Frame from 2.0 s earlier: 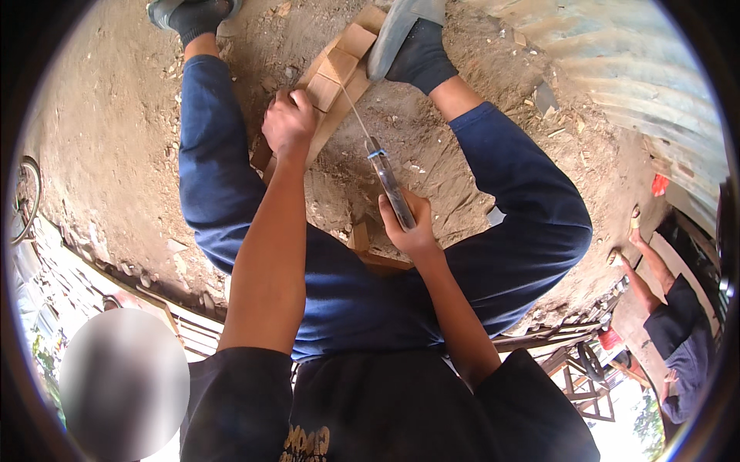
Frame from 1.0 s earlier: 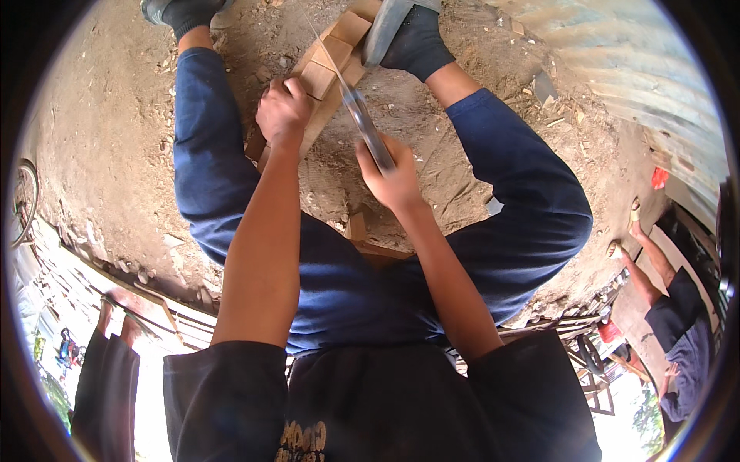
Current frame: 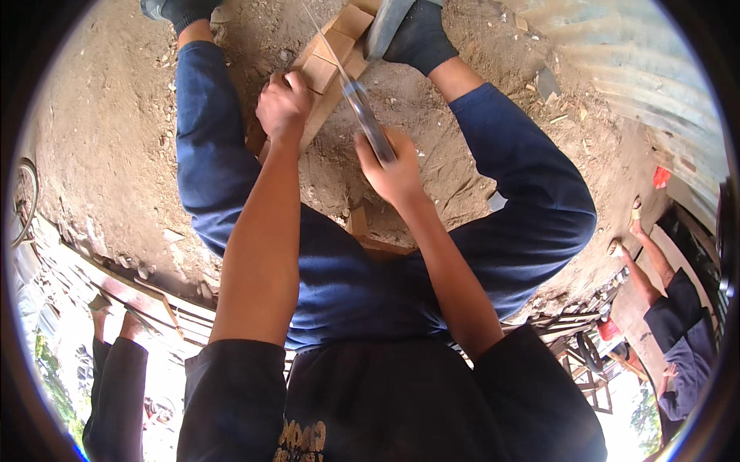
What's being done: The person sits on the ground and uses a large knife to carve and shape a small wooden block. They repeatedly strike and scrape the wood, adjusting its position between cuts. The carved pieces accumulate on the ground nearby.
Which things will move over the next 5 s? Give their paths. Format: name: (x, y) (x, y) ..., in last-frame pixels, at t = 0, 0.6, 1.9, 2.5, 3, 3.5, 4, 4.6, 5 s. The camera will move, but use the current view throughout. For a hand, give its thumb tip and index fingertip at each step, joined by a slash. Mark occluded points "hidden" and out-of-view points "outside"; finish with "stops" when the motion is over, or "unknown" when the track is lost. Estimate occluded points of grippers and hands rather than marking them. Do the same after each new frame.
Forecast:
hand saw with wooden handle: (350, 88) (374, 127) (362, 113) (356, 96) (367, 123) (373, 127) (352, 92) (360, 105) (357, 98)
right hand: (356, 136)/(362, 147) (382, 177)/(386, 185) (369, 160)/(373, 168) (364, 152)/(363, 149) (370, 165)/(376, 176) (376, 176)/(381, 188) (358, 143)/(361, 143) (366, 153)/(373, 167) (367, 150)/(365, 148)

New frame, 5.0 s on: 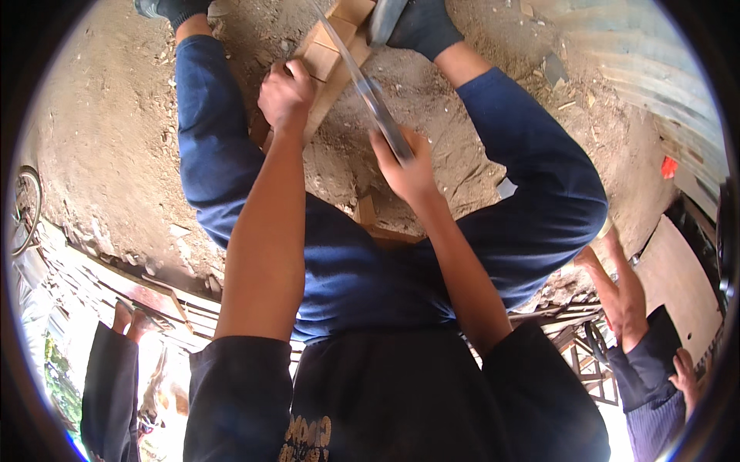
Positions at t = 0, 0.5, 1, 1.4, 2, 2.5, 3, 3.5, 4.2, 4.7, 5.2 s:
hand saw with wooden handle: (361, 85) (378, 117) (377, 112) (379, 117) (356, 63) (361, 86) (384, 125) (381, 116) (362, 83) (371, 115) (382, 69)
left hand: (290, 62)/(285, 69) (292, 61)/(287, 69) (290, 63)/(282, 69) (290, 62)/(283, 70) (294, 59)/(286, 69) (290, 62)/(285, 71) (288, 61)/(286, 71) (292, 61)/(289, 71) (292, 61)/(290, 72) (292, 59)/(288, 70) (307, 47)/(290, 49)
right hand: (373, 138)/(370, 136) (386, 158)/(388, 169) (383, 167)/(390, 175) (387, 169)/(388, 173) (363, 115)/(371, 131) (372, 142)/(375, 149) (388, 169)/(387, 168) (386, 166)/(391, 177) (370, 136)/(372, 133) (375, 163)/(380, 166) (398, 134)/(407, 129)

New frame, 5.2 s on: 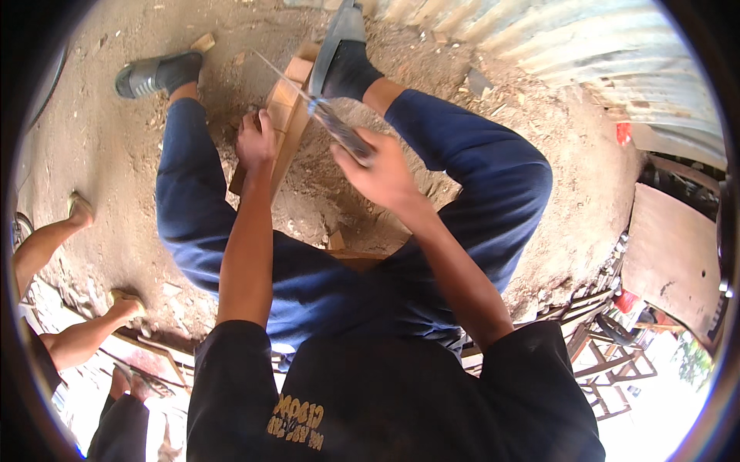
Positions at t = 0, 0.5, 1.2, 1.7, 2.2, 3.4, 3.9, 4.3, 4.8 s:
hand saw with wooden handle: (314, 106) (654, 167) (597, 173) (596, 190) (588, 196) (416, 157) (404, 153) (406, 159) (407, 150)
narrow wooden piece with saw cuts: (271, 125) (276, 112) (260, 117) (341, 112) (321, 124) (338, 102) (346, 104) stops
wide wooden plank: (287, 136) (287, 136) (317, 114) (397, 128) (362, 139) (366, 123) stops
left hand: (266, 111)/(253, 116) (303, 127)/(266, 93) (285, 131)/(253, 92) (349, 140)/(352, 91) (318, 143)/(311, 110) (360, 83)/(344, 78) (369, 82)/(349, 97) (375, 86)/(347, 94) (368, 84)/(351, 97)
right hand: (335, 151)/(342, 148) (645, 267)/(621, 292) (598, 245)/(590, 248) (586, 241)/(580, 253) (578, 235)/(573, 247) (413, 202)/(414, 208) (403, 196)/(407, 201) (406, 196)/(410, 202) (407, 187)/(407, 191)

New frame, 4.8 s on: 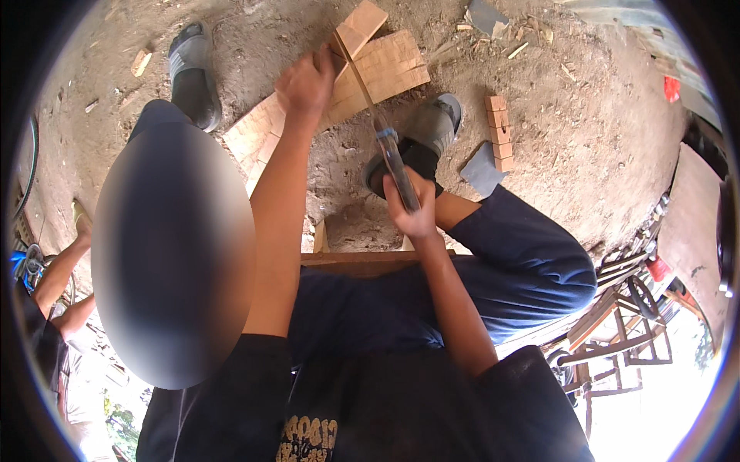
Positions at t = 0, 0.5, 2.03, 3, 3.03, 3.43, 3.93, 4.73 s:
hand saw with wooden handle: (384, 131) (370, 99) (382, 141) (371, 131) (370, 133) (359, 117) (366, 111) (361, 103)
narrow wooden piece with saw cuts: (310, 74) (313, 72) (307, 75) (307, 93) (307, 93) (307, 93) (312, 103) (309, 101)
left hand: (327, 47)/(316, 63) (327, 45)/(320, 57) (320, 47)/(315, 57) (342, 90)/(317, 66) (341, 92)/(316, 68) (338, 94)/(304, 72) (341, 100)/(316, 69) (341, 101)/(313, 74)
right hand: (386, 180)/(388, 185) (371, 150)/(377, 161) (383, 186)/(385, 195) (370, 183)/(377, 193) (370, 185)/(378, 194) (367, 171)/(373, 181) (365, 170)/(372, 177) (365, 160)/(365, 165)

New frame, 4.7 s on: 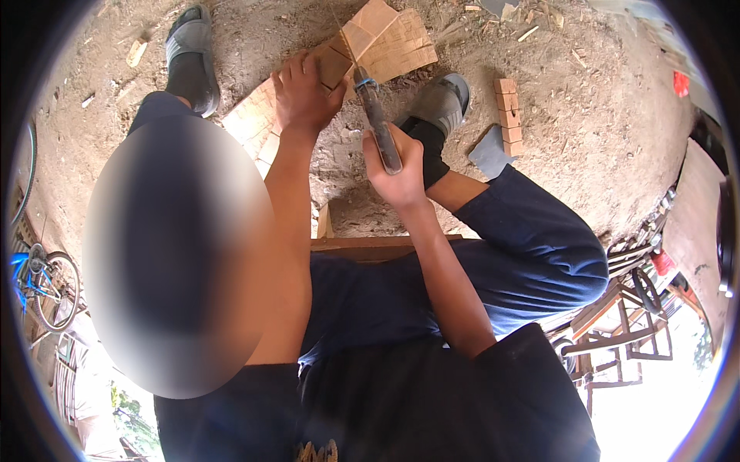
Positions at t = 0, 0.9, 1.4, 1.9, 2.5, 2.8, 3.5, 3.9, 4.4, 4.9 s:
hand saw with wooden handle: (364, 83) (381, 116) (384, 127) (375, 104) (416, 135) (455, 135) (398, 124) (379, 121) (385, 122) (375, 120)
narrow wooden piece with saw cuts: (310, 83) (308, 84) (311, 86) (313, 85) (304, 81) (323, 90) (276, 47) (290, 50) stops
left hand: (344, 82)/(314, 55) (343, 81)/(313, 55) (343, 80)/(313, 56) (344, 81)/(315, 55) (344, 77)/(313, 50) (355, 91)/(358, 59) (292, 66)/(322, 37) (331, 72)/(327, 25) (351, 79)/(326, 30) (352, 77)/(324, 29)
right hand: (370, 142)/(370, 148) (380, 164)/(381, 169) (380, 169)/(383, 179) (375, 160)/(381, 167) (415, 199)/(420, 209) (438, 197)/(443, 210) (393, 185)/(399, 194) (375, 177)/(384, 188) (378, 177)/(384, 187) (372, 176)/(379, 184)

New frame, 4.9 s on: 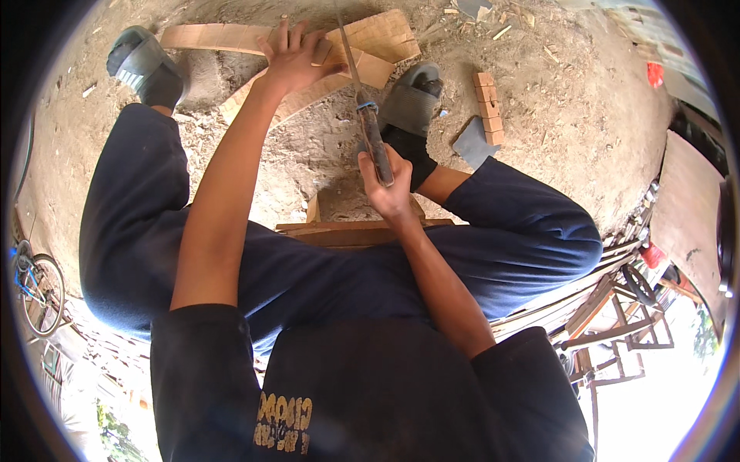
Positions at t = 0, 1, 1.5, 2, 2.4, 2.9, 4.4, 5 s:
hand saw with wooden handle: (364, 102) (361, 111) (370, 117) (365, 118) (365, 110) (368, 121) stops
left hand: (341, 73)/(318, 31) (334, 71)/(311, 32) (334, 67)/(313, 35) (317, 53)/(307, 33) (325, 60)/(313, 34) (322, 60)/(310, 32) (334, 62)/(316, 39) (331, 66)/(317, 39)
right hand: (361, 154)/(368, 163) (359, 165)/(367, 171) (364, 165)/(370, 173) (362, 168)/(369, 178) (363, 163)/(367, 172) (363, 166)/(368, 176) (357, 170)/(361, 180) (356, 170)/(360, 179)

